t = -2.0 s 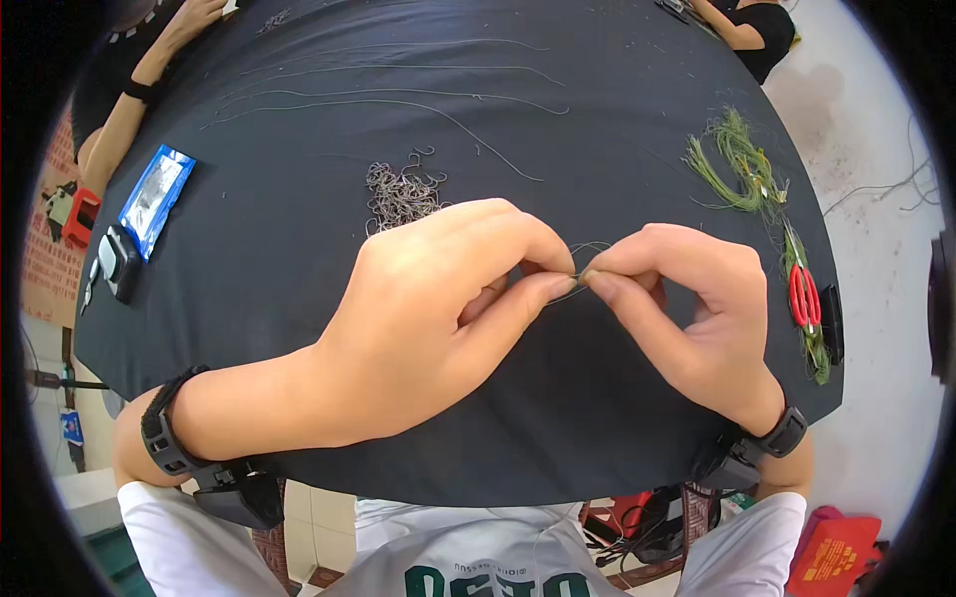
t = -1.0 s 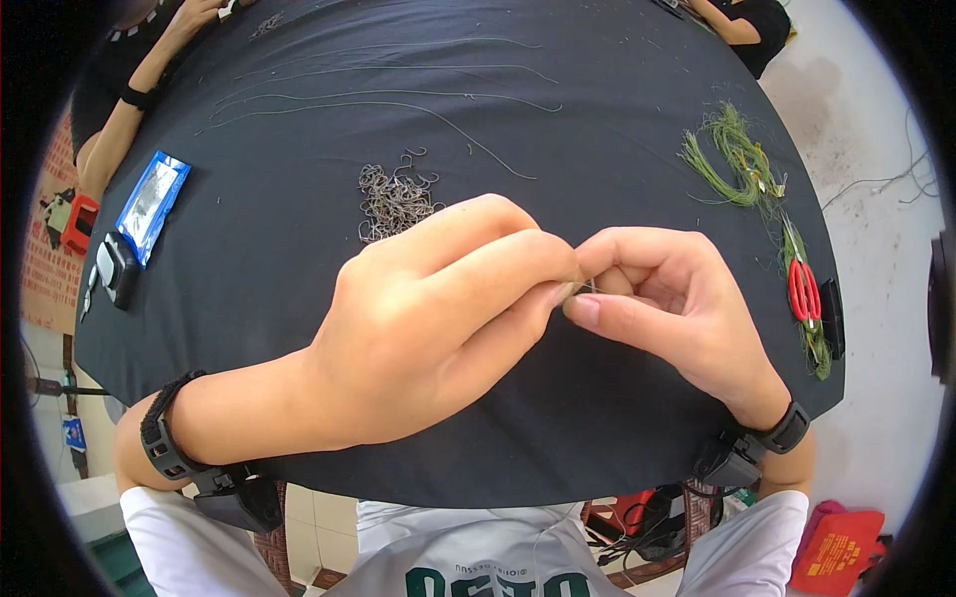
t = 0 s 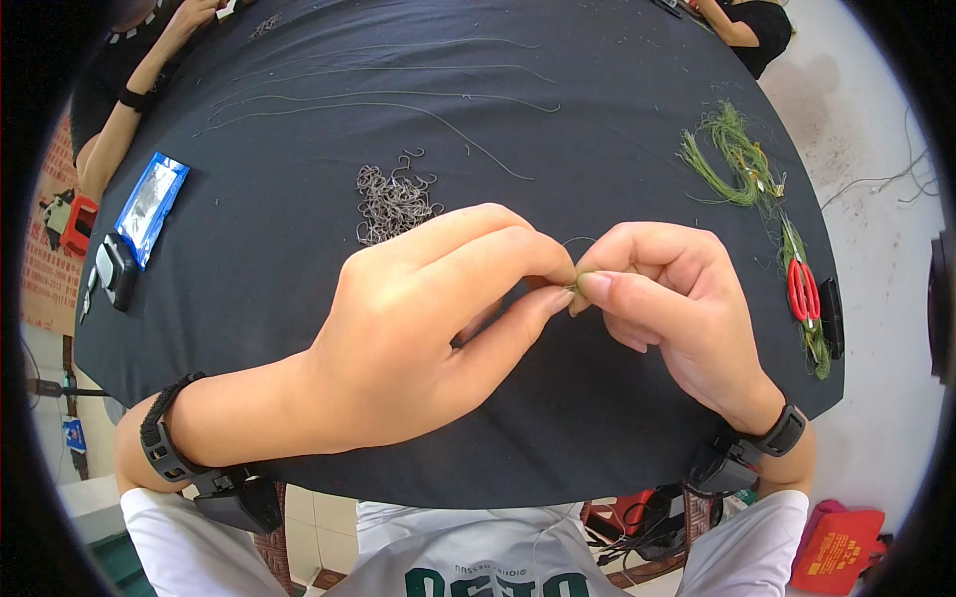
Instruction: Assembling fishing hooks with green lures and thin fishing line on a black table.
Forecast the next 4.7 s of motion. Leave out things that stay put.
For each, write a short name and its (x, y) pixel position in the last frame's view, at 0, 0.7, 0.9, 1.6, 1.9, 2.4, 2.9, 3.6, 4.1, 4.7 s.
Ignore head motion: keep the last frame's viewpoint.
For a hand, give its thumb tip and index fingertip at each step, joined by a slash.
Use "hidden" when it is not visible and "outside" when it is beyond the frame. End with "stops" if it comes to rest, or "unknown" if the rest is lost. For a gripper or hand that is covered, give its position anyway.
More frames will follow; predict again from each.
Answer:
thin green fishing line with small hook: (575, 285) (573, 265) (575, 254) (620, 226) (612, 240) (607, 247) (605, 246) (599, 213) (593, 208) (591, 208)
left hand: (532, 290)/(554, 276) (514, 275)/(524, 261) (522, 266)/(535, 252) (568, 222)/(582, 210) (573, 233)/(598, 226) (569, 242)/(587, 234) (565, 242)/(587, 232) (577, 203)/(575, 201) (566, 183)/(568, 196) (544, 206)/(554, 185)
right hand: (592, 279)/(570, 295) (607, 258)/(588, 238) (606, 242)/(600, 241) (648, 240)/(619, 172) (631, 244)/(604, 220) (625, 251)/(606, 265) (625, 247)/(602, 263) (632, 203)/(622, 202) (609, 233)/(605, 231) (602, 257)/(599, 248)

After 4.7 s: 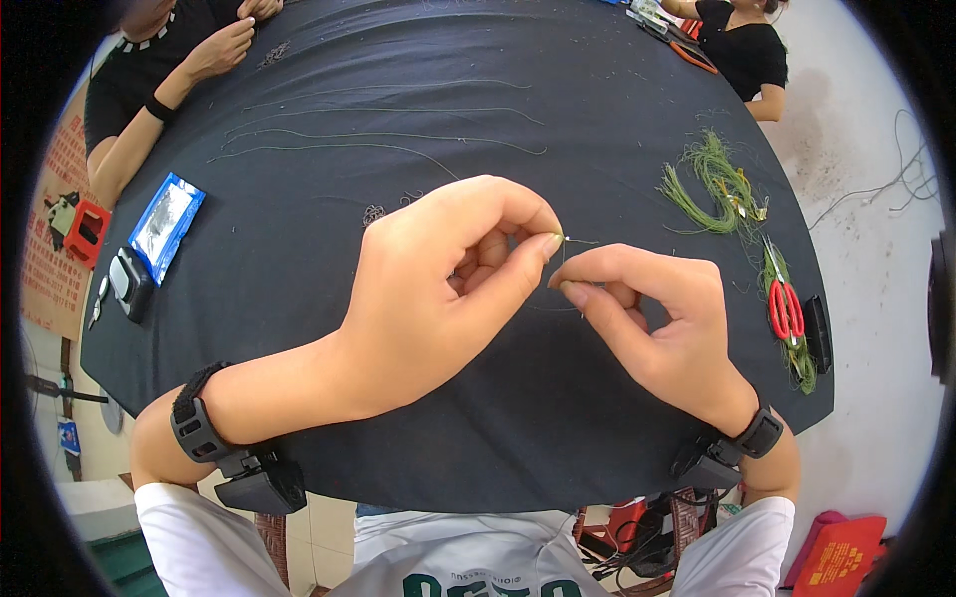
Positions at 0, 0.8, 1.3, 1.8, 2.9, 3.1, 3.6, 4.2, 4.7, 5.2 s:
thin green fishing line with small hook: (566, 246) (585, 275) (571, 262) (581, 277) (583, 270) (583, 273) (593, 291) stops
left hand: (525, 246)/(533, 227) (545, 278)/(565, 268) (535, 259)/(544, 250) (541, 280)/(559, 272) (537, 259)/(560, 258) (540, 260)/(561, 258) (555, 292)/(576, 287) (556, 289)/(573, 277) (552, 292)/(574, 287) (551, 288)/(567, 281)
right hand: (577, 290)/(574, 281) (612, 261)/(612, 241) (590, 299)/(592, 285) (603, 279)/(601, 266) (576, 300)/(569, 288) (581, 309)/(576, 300) (625, 272)/(624, 251) (618, 256)/(612, 242) (625, 269)/(624, 254) (593, 280)/(587, 267)

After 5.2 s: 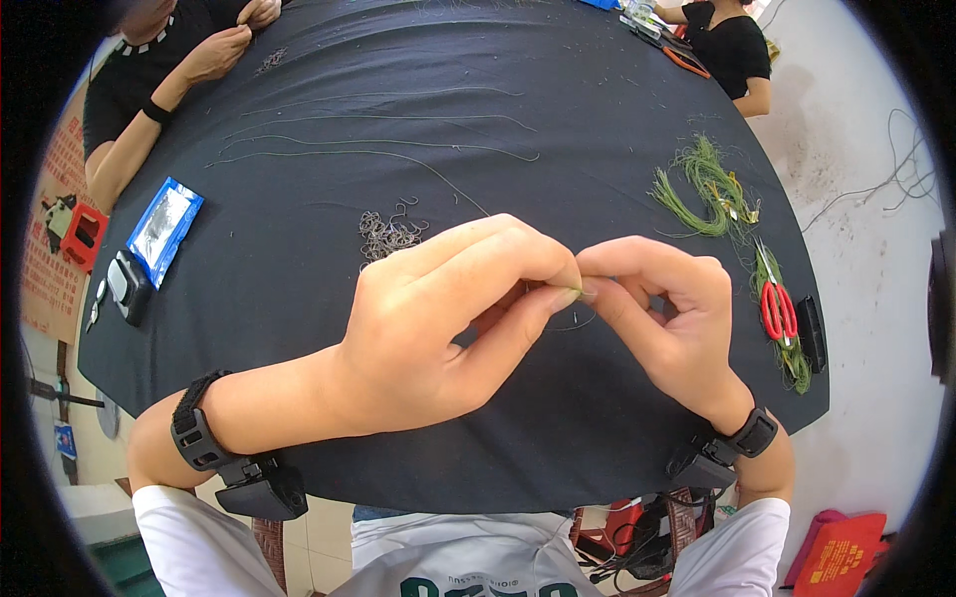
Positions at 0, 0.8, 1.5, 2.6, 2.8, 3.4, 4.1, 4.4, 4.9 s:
thin green fishing line with small hook: (581, 293) (560, 253) (575, 272) (595, 299) (597, 310) (581, 295) (597, 304) (597, 300) (596, 294)
left hand: (543, 289)/(558, 282) (529, 253)/(537, 242) (552, 275)/(560, 260) (540, 312)/(573, 301) (542, 311)/(574, 301) (532, 277)/(562, 272) (553, 315)/(576, 300) (555, 308)/(571, 291) (549, 292)/(571, 287)
right hand: (585, 282)/(578, 269) (579, 291)/(571, 283) (575, 288)/(563, 280) (609, 272)/(610, 259) (587, 291)/(577, 286) (560, 348)/(562, 338) (611, 261)/(614, 251) (608, 258)/(610, 251) (577, 280)/(572, 274)

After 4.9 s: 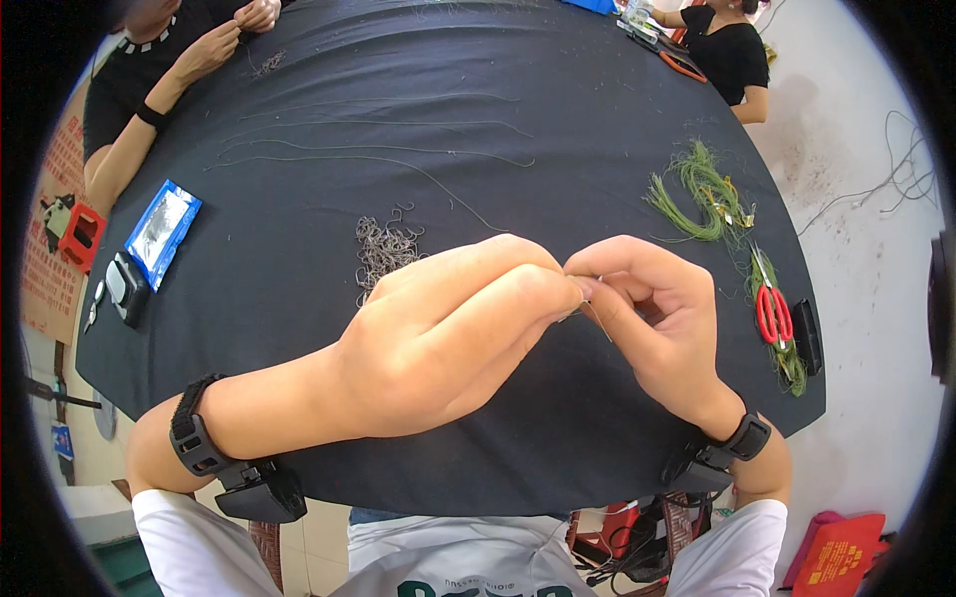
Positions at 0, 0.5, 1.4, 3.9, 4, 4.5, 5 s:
left hand: (543, 297)/(564, 292) (529, 280)/(554, 273) (533, 314)/(567, 302) (528, 312)/(556, 303) (531, 314)/(564, 303) (534, 289)/(555, 283) (531, 299)/(557, 297)
right hand: (571, 285)/(566, 279) (557, 331)/(550, 312) (604, 276)/(600, 261) (607, 307)/(613, 290) (610, 287)/(609, 271) (560, 320)/(543, 317) (582, 344)/(578, 327)

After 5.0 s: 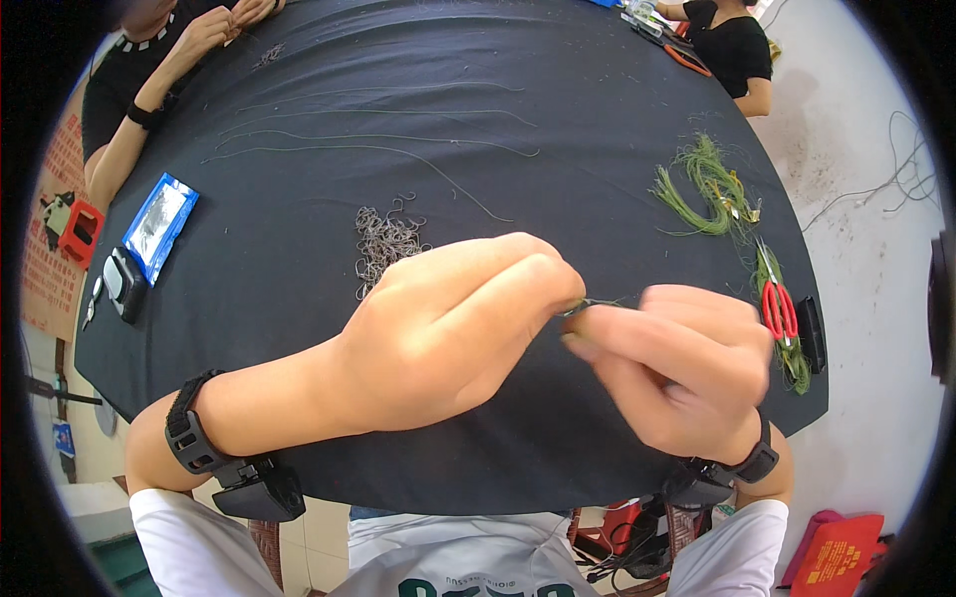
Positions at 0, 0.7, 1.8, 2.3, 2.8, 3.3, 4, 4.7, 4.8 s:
thin green fishing line with small hook: (590, 303) (598, 313) (584, 292) (578, 283) (582, 289) (585, 285) (582, 290) stops
left hand: (537, 291)/(564, 289) (553, 308)/(575, 298) (553, 290)/(567, 284) (531, 277)/(550, 268) (540, 283)/(558, 269) (538, 280)/(557, 265) (541, 286)/(558, 277) stops
right hand: (589, 338)/(586, 321) (602, 281)/(599, 270) (579, 267)/(553, 264) (599, 293)/(593, 289) (599, 295)/(591, 289) (600, 291)/(591, 270) (597, 300)/(578, 299) stops

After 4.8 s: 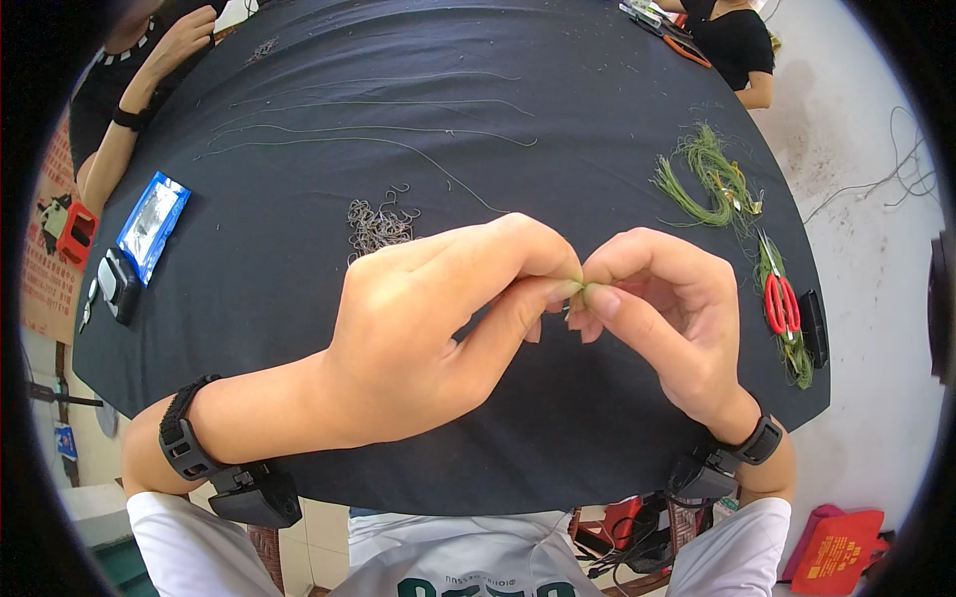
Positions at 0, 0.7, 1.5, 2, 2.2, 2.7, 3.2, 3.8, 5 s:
thin green fishing line with small hook: (581, 288) (581, 265) (571, 277) (563, 271) (558, 258) (592, 197) (626, 202) (600, 236) (574, 271)
left hand: (539, 283)/(555, 275) (542, 267)/(558, 249) (544, 284)/(559, 261) (533, 264)/(536, 257) (524, 255)/(524, 247) (523, 233)/(519, 234) (524, 249)/(518, 254) (526, 252)/(519, 255) (530, 262)/(544, 254)
right hand: (594, 293)/(579, 296) (601, 268)/(586, 261) (582, 273)/(563, 270) (585, 263)/(565, 262) (615, 237)/(588, 237) (751, 135)/(724, 122) (788, 147)/(778, 140) (787, 141)/(795, 125) (596, 287)/(581, 300)

